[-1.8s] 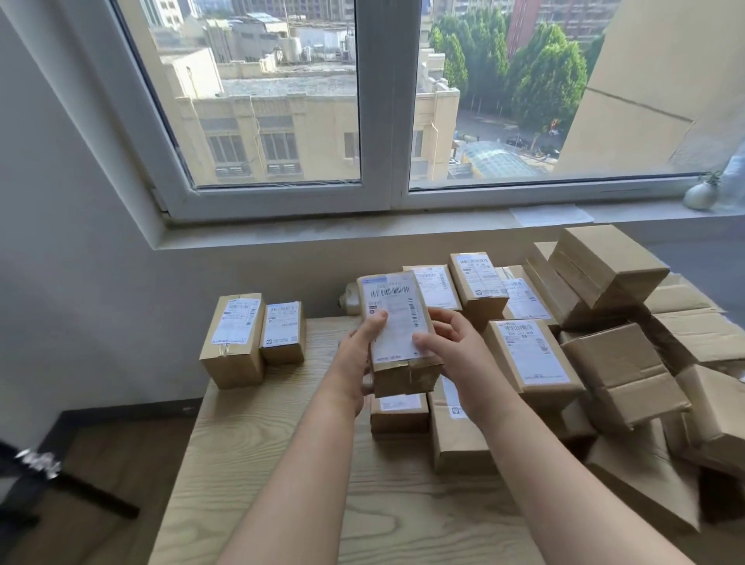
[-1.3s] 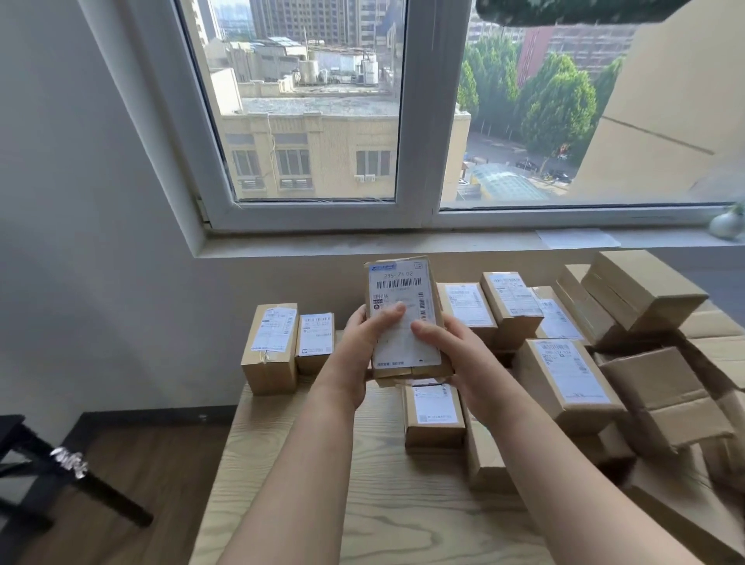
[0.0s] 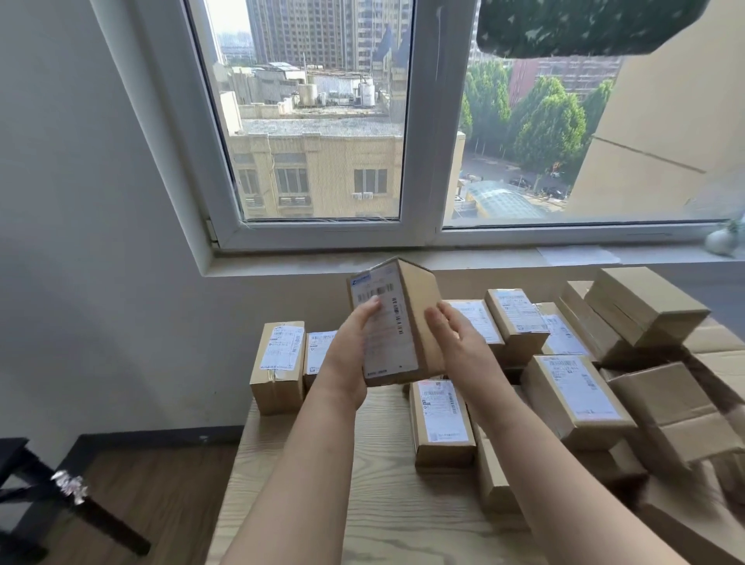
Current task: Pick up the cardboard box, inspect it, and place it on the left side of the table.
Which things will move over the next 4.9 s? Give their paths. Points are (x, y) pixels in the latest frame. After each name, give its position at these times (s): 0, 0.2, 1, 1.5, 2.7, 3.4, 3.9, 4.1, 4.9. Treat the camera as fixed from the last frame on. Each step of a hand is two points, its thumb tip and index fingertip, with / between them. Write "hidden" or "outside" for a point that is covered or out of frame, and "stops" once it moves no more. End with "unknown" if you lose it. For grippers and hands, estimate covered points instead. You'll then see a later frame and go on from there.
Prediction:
cardboard box with blue-marked label: (396, 322) (406, 324) (412, 322) (417, 311) (439, 314) (435, 307) (432, 309) (433, 308) (439, 304)
left hand: (380, 302)/(395, 311) (366, 303)/(365, 305) (403, 312)/(403, 305) (396, 299)/(408, 311) (440, 307)/(433, 295) (401, 285)/(392, 278) (428, 291)/(400, 290) (430, 290)/(400, 290) (403, 295)/(402, 294)
right hand: (420, 308)/(431, 300) (438, 329)/(441, 302) (428, 313)/(428, 301) (465, 304)/(440, 317) (452, 311)/(439, 299) (460, 309)/(478, 286) (455, 304)/(442, 301) (456, 304)/(443, 301) (470, 297)/(467, 291)

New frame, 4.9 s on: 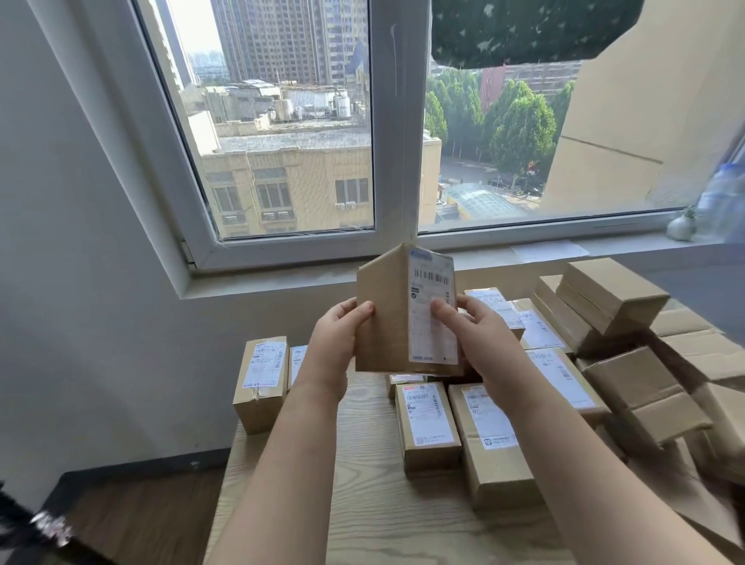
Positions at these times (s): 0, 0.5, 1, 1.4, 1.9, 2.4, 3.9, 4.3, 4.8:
cardboard box with blue-marked label: (407, 310) (409, 323) (421, 311) (419, 310) (407, 300) (389, 311) (289, 436) (256, 467) (260, 463)
left hand: (372, 304)/(373, 303) (423, 344)/(389, 287) (418, 359)/(389, 261) (420, 351)/(389, 259) (396, 284)/(385, 277) (348, 265)/(380, 311) (252, 424)/(266, 417) (218, 456)/(228, 444) (223, 453)/(225, 436)
right hand: (433, 301)/(432, 296) (451, 279)/(432, 298) (438, 287)/(427, 294) (439, 276)/(424, 289) (432, 289)/(420, 278) (397, 325)/(391, 283) (286, 444)/(281, 414) (248, 475)/(250, 440) (253, 466)/(262, 433)

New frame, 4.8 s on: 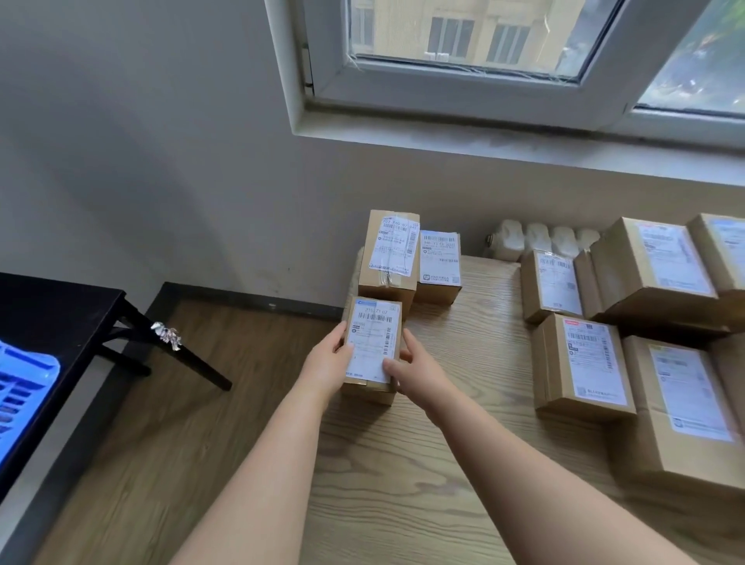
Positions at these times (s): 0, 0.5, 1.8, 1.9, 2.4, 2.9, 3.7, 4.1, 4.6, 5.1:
cardboard box with white barcode label: (732, 375) (732, 375) (671, 359) (673, 358) (643, 284) (592, 234) (579, 191) (581, 198) (602, 207) (579, 195)
left hand: (355, 340)/(352, 318) (378, 298)/(373, 280) outside outside outside outside/(696, 213) outside outside/(710, 147) outside outside
right hand: (386, 362)/(393, 326) (448, 350)/(450, 332) outside outside outside outside outside outside outside outside

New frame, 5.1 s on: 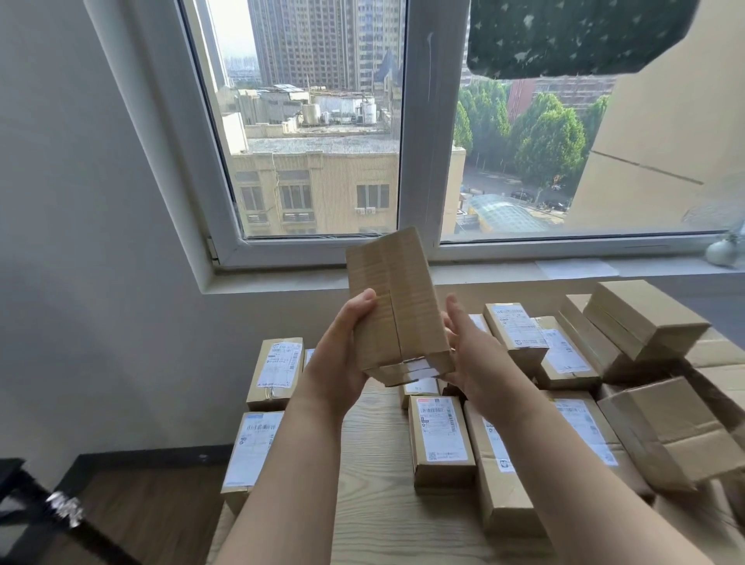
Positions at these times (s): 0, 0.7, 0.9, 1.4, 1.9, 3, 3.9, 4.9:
cardboard box with white barcode label: (397, 306) (415, 314) (415, 316) (406, 312) (419, 322) (421, 320) (439, 339) (445, 314)
left hand: (378, 298)/(396, 304) (401, 298)/(380, 279) (400, 302)/(392, 281) (388, 297)/(388, 289) (392, 301)/(380, 279) (409, 307)/(410, 297) (432, 323)/(414, 311) (428, 365)/(402, 274)
right hand: (445, 293)/(416, 309) (431, 306)/(424, 294) (430, 310)/(422, 298) (463, 292)/(436, 300) (441, 306)/(441, 296) (464, 290)/(432, 295) (454, 315)/(469, 299) (452, 293)/(455, 281)

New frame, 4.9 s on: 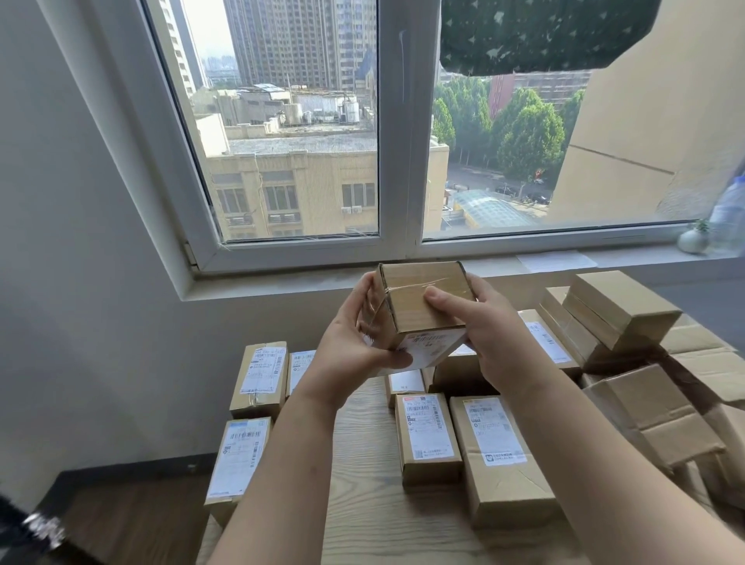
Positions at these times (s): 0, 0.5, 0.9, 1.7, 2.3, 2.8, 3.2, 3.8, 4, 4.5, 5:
cardboard box with white barcode label: (421, 313) (419, 316) (405, 305) (411, 331) (410, 332) (381, 361) (348, 375) (309, 435) (308, 444) (302, 442) (300, 435)
left hand: (407, 365)/(378, 275) (408, 352)/(383, 271) (381, 281)/(361, 268) (372, 290)/(402, 327) (367, 292)/(399, 330) (352, 331)/(367, 343) (322, 355)/(338, 366) (244, 445)/(254, 430) (250, 451)/(256, 435) stops
right hand: (427, 292)/(430, 280) (447, 275)/(435, 277) (440, 305)/(439, 284) (402, 350)/(421, 305) (400, 354)/(417, 317) (413, 331)/(399, 345) (360, 367)/(360, 379) (317, 430)/(327, 434) (317, 440)/(323, 446) (315, 438)/(320, 437) (323, 432)/(342, 430)

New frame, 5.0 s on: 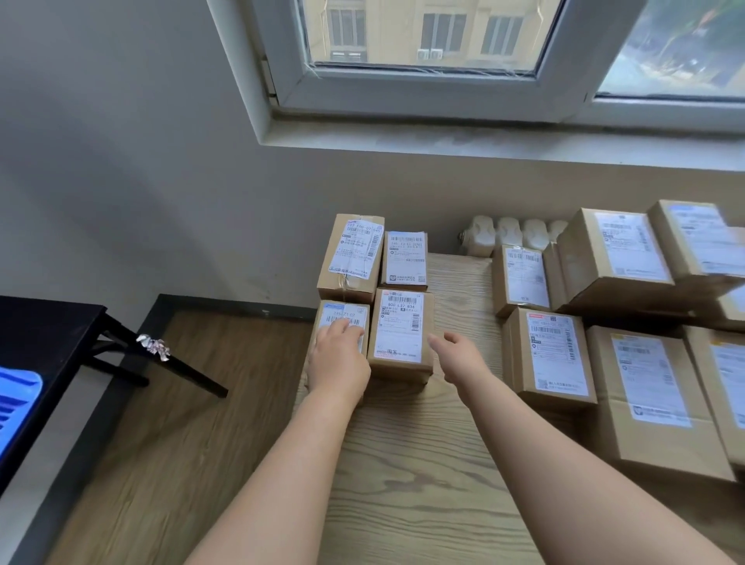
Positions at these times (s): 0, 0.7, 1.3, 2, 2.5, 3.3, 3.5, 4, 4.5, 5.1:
cardboard box with red-marked label: (549, 360) (549, 360) (549, 360) (543, 364) (533, 377) (610, 272) (621, 257) (590, 213) (561, 208) (599, 223)
left hand: (356, 345)/(357, 322) (541, 352)/(552, 326) (546, 371)/(540, 340) (518, 376)/(511, 353) (520, 386)/(509, 373) (658, 273)/(605, 258) (680, 254)/(612, 229) (626, 211)/(579, 180) (536, 184)/(507, 160) (655, 209)/(595, 186)
right hand: (430, 334)/(446, 333) (647, 362)/(639, 351) (634, 379)/(623, 364) (598, 385)/(584, 381) (564, 391)/(568, 394) (716, 288)/(648, 269) (704, 283)/(649, 252) (668, 254)/(633, 201) (676, 224)/(677, 183) (698, 220)/(619, 196)

